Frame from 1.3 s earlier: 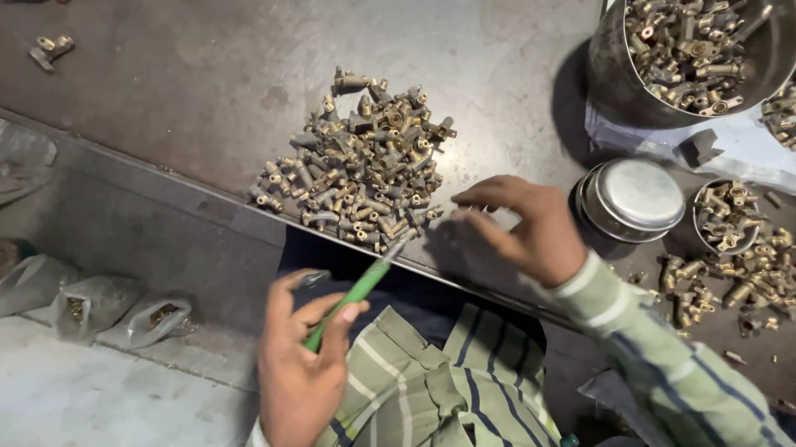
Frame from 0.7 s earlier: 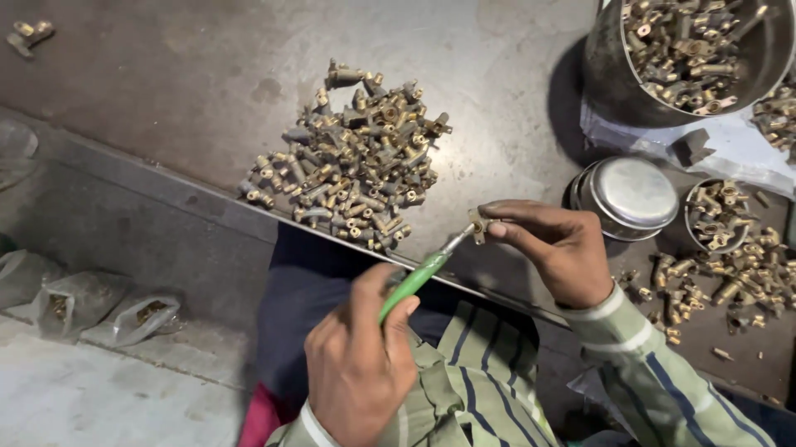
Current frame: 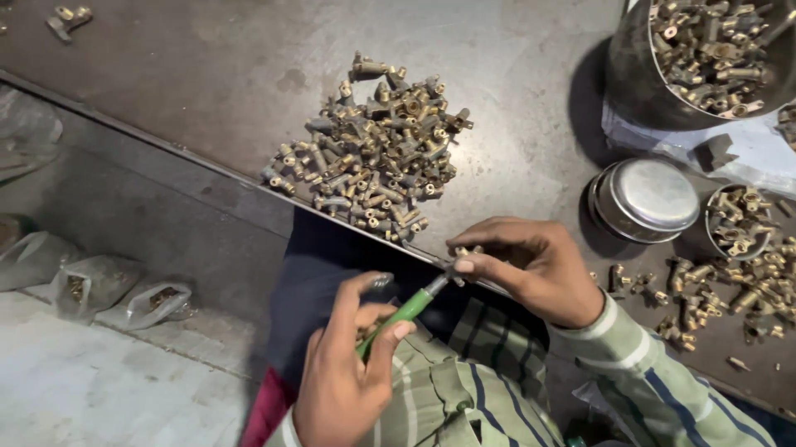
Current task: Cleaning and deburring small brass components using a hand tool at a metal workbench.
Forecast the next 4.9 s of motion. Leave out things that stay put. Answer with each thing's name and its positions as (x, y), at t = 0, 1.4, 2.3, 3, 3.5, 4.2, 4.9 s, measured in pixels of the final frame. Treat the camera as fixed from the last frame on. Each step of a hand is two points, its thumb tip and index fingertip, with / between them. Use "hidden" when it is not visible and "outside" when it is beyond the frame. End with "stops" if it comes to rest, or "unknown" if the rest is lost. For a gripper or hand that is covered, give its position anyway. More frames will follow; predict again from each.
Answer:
green-handled hand tool: (405, 313) (365, 290) (571, 339) (591, 362) (530, 319) (546, 310) (575, 330)
small brass valve fitting: (461, 263) (407, 247) (572, 289) (579, 303) (562, 268) hidden hidden
left hand: (400, 322)/(377, 279) (359, 303)/(338, 281) (449, 310)/(441, 237) (424, 314)/(484, 252) (495, 326)/(450, 238) (480, 309)/(444, 219) (454, 302)/(474, 220)
right hand: (470, 257)/(460, 239) (491, 213)/(477, 208) (526, 284)/(508, 254) (531, 301)/(505, 272) (515, 256)/(497, 249) (529, 256)/(506, 232) (541, 270)/(509, 240)

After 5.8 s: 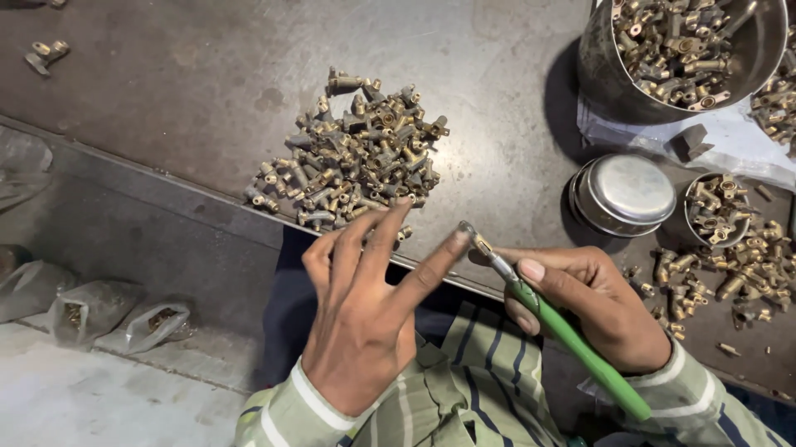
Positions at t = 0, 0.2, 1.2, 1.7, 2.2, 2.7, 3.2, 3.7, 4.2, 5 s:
green-handled hand tool: (570, 338) (526, 310) (422, 281) (434, 276) (452, 286) (435, 290) (435, 291) (442, 295) (415, 295) (394, 284)
small brass valve fitting: hidden hidden (501, 230) (504, 234) (511, 226) (509, 226) (502, 242) (517, 238) (502, 247) hidden
left hand: (395, 295)/(464, 231) (433, 298)/(406, 220) (395, 296)/(387, 261) (401, 291)/(399, 267) (426, 299)/(424, 266) (429, 299)/(408, 260) (414, 302)/(404, 259) (427, 305)/(410, 256) (406, 303)/(387, 260) (386, 298)/(357, 256)
right hand: (532, 270)/(485, 254) (508, 246)/(476, 233) (532, 228)/(505, 208) (525, 230)/(508, 219) (532, 227)/(516, 218) (539, 219)/(519, 205) (523, 240)/(509, 228) (540, 249)/(519, 228) (518, 255)/(506, 233) (654, 118)/(663, 104)

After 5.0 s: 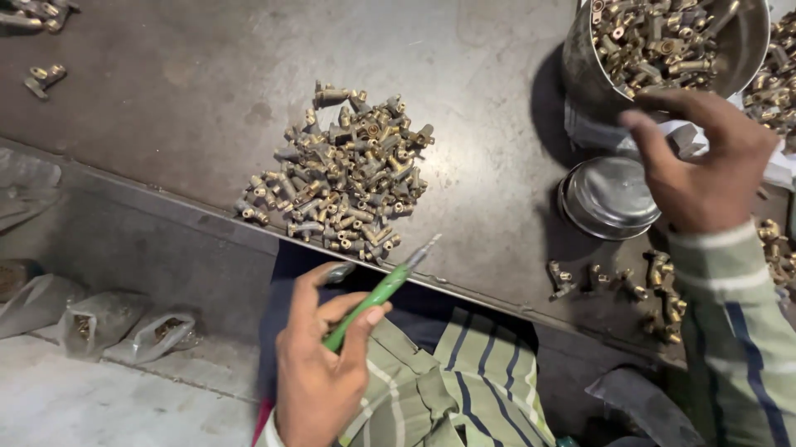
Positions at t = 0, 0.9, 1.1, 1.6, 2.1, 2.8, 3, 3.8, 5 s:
green-handled hand tool: (379, 294) (323, 310) (315, 306) (270, 303) (297, 297) (335, 310) (348, 294) (341, 314) (493, 330)
small brass valve fitting: hidden hidden hidden (384, 243) (380, 251) (393, 269) (395, 254) (387, 272) hidden
left hand: (372, 308)/(343, 267) (318, 329)/(279, 302) (308, 324)/(273, 294) (257, 325)/(229, 286) (281, 322)/(274, 267) (335, 312)/(319, 271) (345, 300)/(323, 261) (341, 325)/(318, 280) (358, 304)/(351, 224)
right hand: (636, 121)/(645, 106) (541, 134)/(553, 117) (452, 232)/(445, 218) (406, 245)/(403, 233) (389, 263)/(388, 240) (434, 280)/(435, 238) (469, 233)/(470, 202) (478, 221)/(458, 208) (463, 269)/(445, 234)

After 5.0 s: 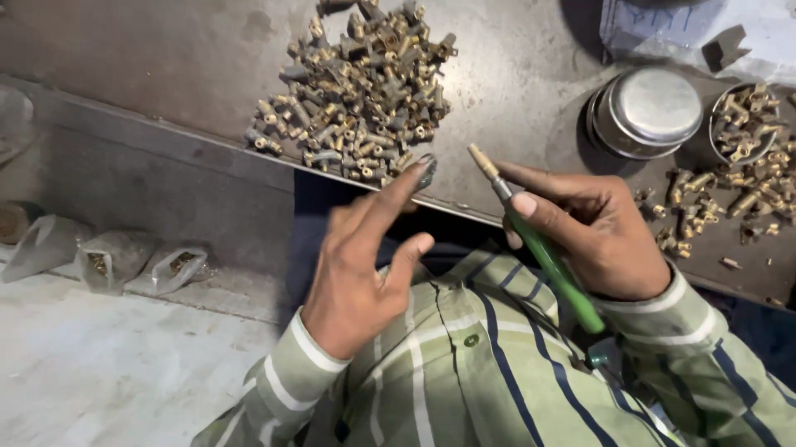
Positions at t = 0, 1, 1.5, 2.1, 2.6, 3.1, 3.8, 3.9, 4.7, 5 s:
green-handled hand tool: (547, 258) (578, 279) (573, 270) (455, 192) (455, 199) (427, 215) (456, 214) (451, 220) (443, 224) (434, 223)
small brass valve fitting: hidden hidden hidden hidden (537, 143) (508, 153) (526, 152) (527, 153) (544, 163) (512, 156)
left hand: (422, 240)/(418, 162) (427, 237)/(481, 171) (447, 247)/(474, 169) (451, 236)/(409, 168) (407, 242)/(426, 203) (389, 236)/(396, 198) (443, 226)/(423, 194) (435, 235)/(421, 192) (424, 233)/(408, 191) (412, 235)/(400, 188)
right hand: (520, 203)/(498, 168) (538, 212)/(502, 188) (544, 200)/(499, 182) (477, 148)/(456, 149) (558, 123)/(532, 113) (530, 163)/(514, 134) (546, 148)/(529, 134) (544, 150)/(528, 138) (569, 149)/(538, 133) (538, 155)/(522, 143)

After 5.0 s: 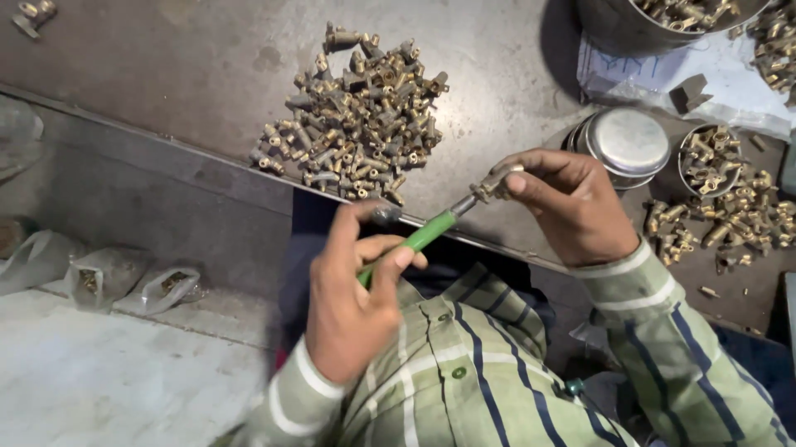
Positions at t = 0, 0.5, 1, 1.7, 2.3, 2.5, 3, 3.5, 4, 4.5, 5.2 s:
green-handled hand tool: (420, 240) (431, 238) (408, 243) (381, 243) (420, 216) (444, 205) (362, 266) (431, 248) (442, 239) (430, 236) (375, 267)
small brass valve fitting: (495, 183) (515, 174) (491, 196) hidden hidden hidden hidden hidden hidden hidden hidden
small brass valve fitting: hidden hidden hidden hidden (473, 168) (483, 166) (405, 216) (520, 170) (493, 185) (468, 190) (409, 221)
left hand: (400, 251)/(390, 206) (416, 244)/(394, 193) (392, 256)/(379, 228) (371, 255)/(341, 221) (407, 240)/(393, 205) (419, 243)/(424, 195) (354, 280)/(330, 253) (412, 261)/(397, 221) (434, 250)/(408, 202) (417, 250)/(397, 206) (361, 275)/(341, 242)
right hand: (519, 182)/(504, 171) (547, 176)/(523, 157) (512, 196)/(500, 179) (517, 121)/(513, 111) (489, 176)/(489, 166) (492, 185)/(493, 166) (498, 207)/(495, 200) (526, 145)/(512, 135) (510, 162)/(488, 167) (480, 179)/(474, 171) (474, 182)/(453, 169)

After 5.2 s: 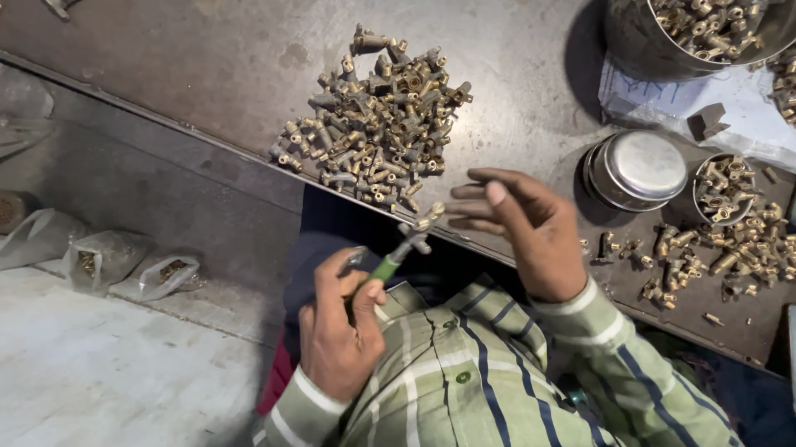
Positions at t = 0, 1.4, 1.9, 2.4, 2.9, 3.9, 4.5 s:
green-handled hand tool: (386, 269) (485, 247) (573, 303) (582, 315) (532, 258) (444, 242) (439, 236)
small brass valve fitting: (423, 226) (509, 243) hidden hidden hidden (531, 198) (517, 189)
left hand: (371, 276)/(353, 242) (486, 278)/(428, 194) (465, 275)/(471, 193) (447, 262)/(494, 196) (494, 272)/(455, 172) (419, 247)/(412, 208) (421, 250)/(414, 214)
right hand: (492, 192)/(471, 178) (507, 203)/(480, 188) (549, 244)/(522, 214) (559, 248)/(516, 225) (536, 200)/(508, 177) (551, 185)/(522, 157) (533, 192)/(518, 181)

